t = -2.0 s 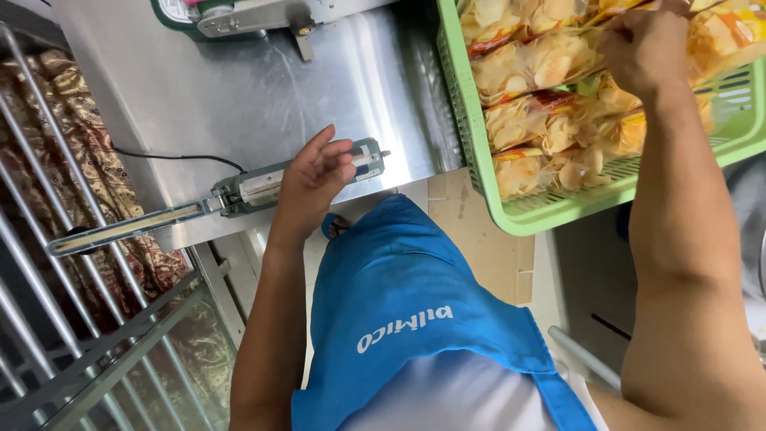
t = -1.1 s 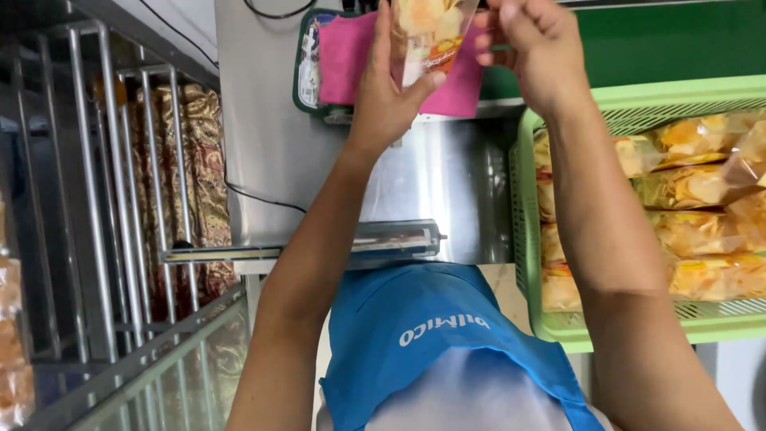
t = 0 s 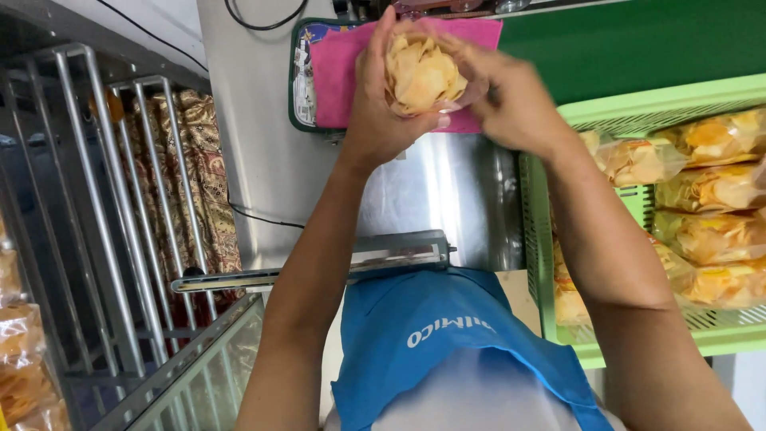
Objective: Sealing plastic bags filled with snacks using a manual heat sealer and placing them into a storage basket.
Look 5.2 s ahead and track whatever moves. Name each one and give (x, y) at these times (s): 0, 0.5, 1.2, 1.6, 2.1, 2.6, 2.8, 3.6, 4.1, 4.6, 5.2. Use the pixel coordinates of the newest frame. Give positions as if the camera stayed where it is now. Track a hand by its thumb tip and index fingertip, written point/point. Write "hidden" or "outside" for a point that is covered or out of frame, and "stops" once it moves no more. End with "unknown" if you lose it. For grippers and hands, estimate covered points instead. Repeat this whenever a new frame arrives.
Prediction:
clear bag of chips with orange label: (424, 72) (435, 82) (411, 67) (413, 58) (412, 62) (410, 71) (406, 70) (406, 77) (422, 100) (430, 100) (436, 108)
left hand: (443, 117)/(382, 11) (455, 126)/(410, 26) (418, 95)/(382, 47) (415, 86)/(374, 41) (410, 69)/(402, 48) (412, 70)/(396, 51) (409, 72)/(402, 64) (410, 89)/(404, 88) (415, 95)/(409, 96) (400, 76)/(399, 46) (423, 73)/(413, 56)
right hand: (475, 95)/(450, 27) (474, 54)/(488, 39) (432, 92)/(441, 44) (443, 80)/(451, 33) (436, 61)/(434, 43) (428, 63)/(434, 49) (427, 60)/(428, 51) (426, 79)/(429, 83) (431, 98)/(436, 91) (449, 94)/(453, 84) (443, 80)/(453, 77)

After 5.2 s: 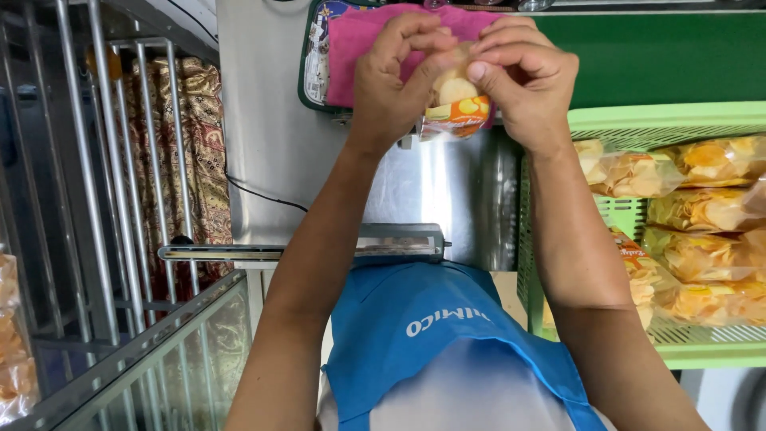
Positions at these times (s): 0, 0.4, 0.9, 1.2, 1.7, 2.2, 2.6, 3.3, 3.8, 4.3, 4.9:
clear bag of chips with orange label: (456, 93) (458, 90) (454, 102) (458, 98) (461, 93) (457, 88) (454, 77) (455, 72) (449, 68) (455, 74) (450, 76)
left hand: (448, 56)/(441, 37) (443, 56)/(432, 59) (455, 65)/(456, 60) (459, 74)/(455, 68) (469, 73)/(449, 82) (458, 57)/(444, 36) (443, 45)/(447, 41) (447, 34)/(450, 34) (438, 35)/(442, 31) (458, 41)/(448, 55) (444, 44)/(443, 52)
right hand: (466, 66)/(477, 64) (478, 50)/(483, 56) (458, 83)/(467, 69) (464, 72)/(475, 64) (465, 69)/(492, 34) (455, 51)/(470, 23) (470, 43)/(477, 30) (479, 36)/(482, 36) (474, 43)/(480, 35) (472, 48)/(472, 38) (483, 41)/(484, 38)

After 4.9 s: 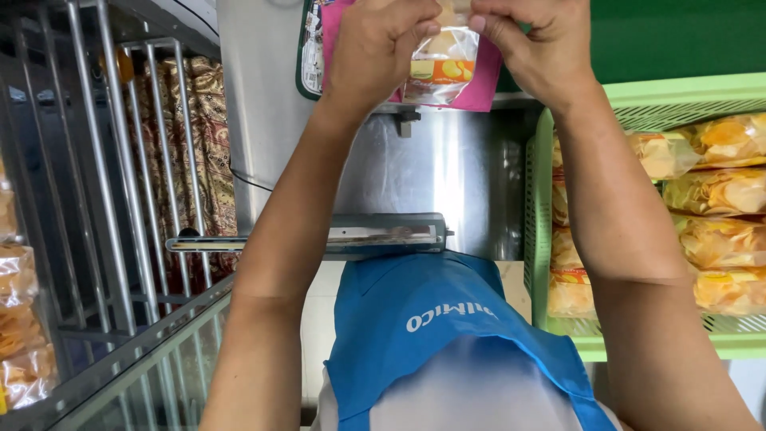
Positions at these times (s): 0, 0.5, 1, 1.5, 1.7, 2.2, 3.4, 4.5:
clear bag of chips with orange label: (440, 54) (435, 166) (382, 207) (387, 220) (387, 222) (386, 225) (359, 217) (385, 215)
blue-grey heat sealer lever arm: (221, 244) (221, 244) (221, 244) (221, 244) (221, 244) (221, 244) (221, 244) (366, 242)
left hand: (432, 20)/(430, 28) (417, 136)/(415, 142) (375, 216)/(373, 221) (375, 244)/(377, 248) (366, 248)/(376, 251) (376, 262)/(379, 246) (377, 269)/(388, 253) (381, 268)/(391, 248)
right hand: (474, 16)/(474, 12) (458, 134)/(449, 124) (407, 214)/(408, 219) (402, 249)/(397, 247) (404, 250)/(399, 248) (396, 252)/(394, 250) (329, 236)/(339, 233) (394, 218)/(423, 231)

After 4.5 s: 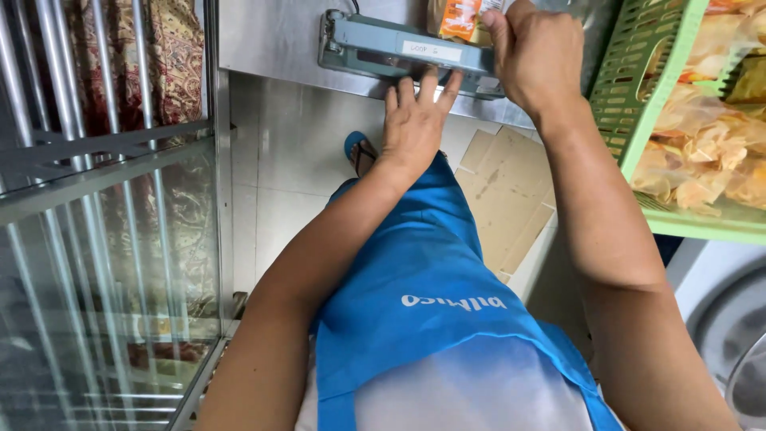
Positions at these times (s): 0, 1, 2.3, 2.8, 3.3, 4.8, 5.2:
clear bag of chips with orange label: (464, 19) (467, 21) (468, 18) (468, 16) (469, 15) (477, 6) (477, 11)
blue-grey heat sealer lever arm: (433, 51) (434, 51) (435, 51) (435, 51) (438, 51) (230, 9) (230, 9)
left hand: (430, 107)/(459, 72) (433, 107)/(460, 70) (435, 108)/(461, 71) (436, 108)/(460, 70) (438, 107)/(461, 71) outside (497, 3)/outside
right hand: (489, 12)/(521, 43) (503, 11)/(521, 44) (509, 10)/(524, 45) (511, 10)/(524, 45) (524, 6)/(529, 46) (479, 76)/(487, 68) (494, 83)/(487, 65)

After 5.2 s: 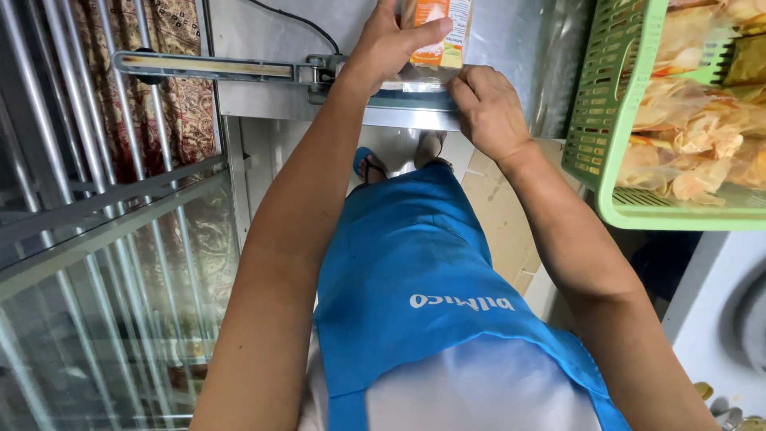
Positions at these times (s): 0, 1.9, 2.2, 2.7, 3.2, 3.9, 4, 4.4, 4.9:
clear bag of chips with orange label: (694, 127) (694, 127) (713, 131) outside outside outside outside outside outside
left hand: (450, 26)/outside (462, 117)/(460, 62) (498, 101)/(501, 42) (633, 33)/outside outside outside outside outside outside
right hand: (464, 96)/(453, 81) outside outside unknown

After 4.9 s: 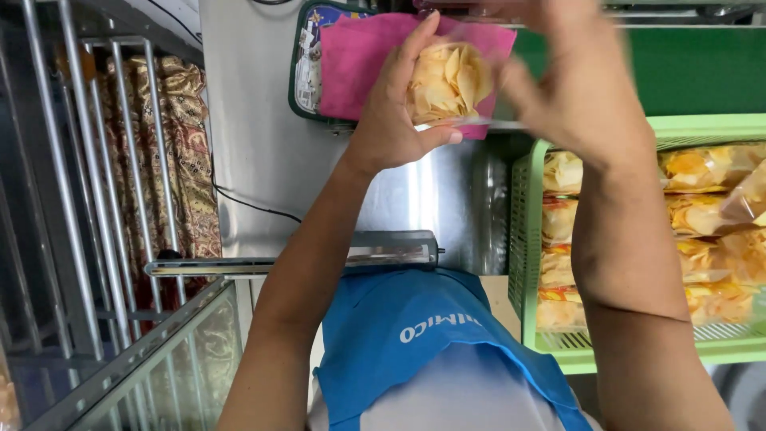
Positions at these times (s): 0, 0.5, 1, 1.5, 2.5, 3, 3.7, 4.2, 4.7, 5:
clear bag of chips with orange label: (449, 81) (440, 75) (434, 60) (433, 58) (436, 57) (433, 79) (432, 89) stops
left hand: (461, 135)/(430, 22) (457, 132)/(412, 18) (424, 94)/(422, 55) (407, 82)/(413, 54) (434, 79)/(431, 69) (439, 115)/(434, 119) (429, 98)/(413, 56) (416, 66)/(406, 36) (423, 68)/(424, 67) (420, 66)/(420, 67)
right hand: (500, 35)/(523, 22) (482, 30)/outside (450, 88)/(447, 66) (450, 79)/(450, 60) (458, 66)/(461, 64) (454, 106)/(451, 100) (457, 97)/(460, 90) (460, 104)/(465, 90) (455, 101)/(457, 94) (445, 103)/(450, 99)

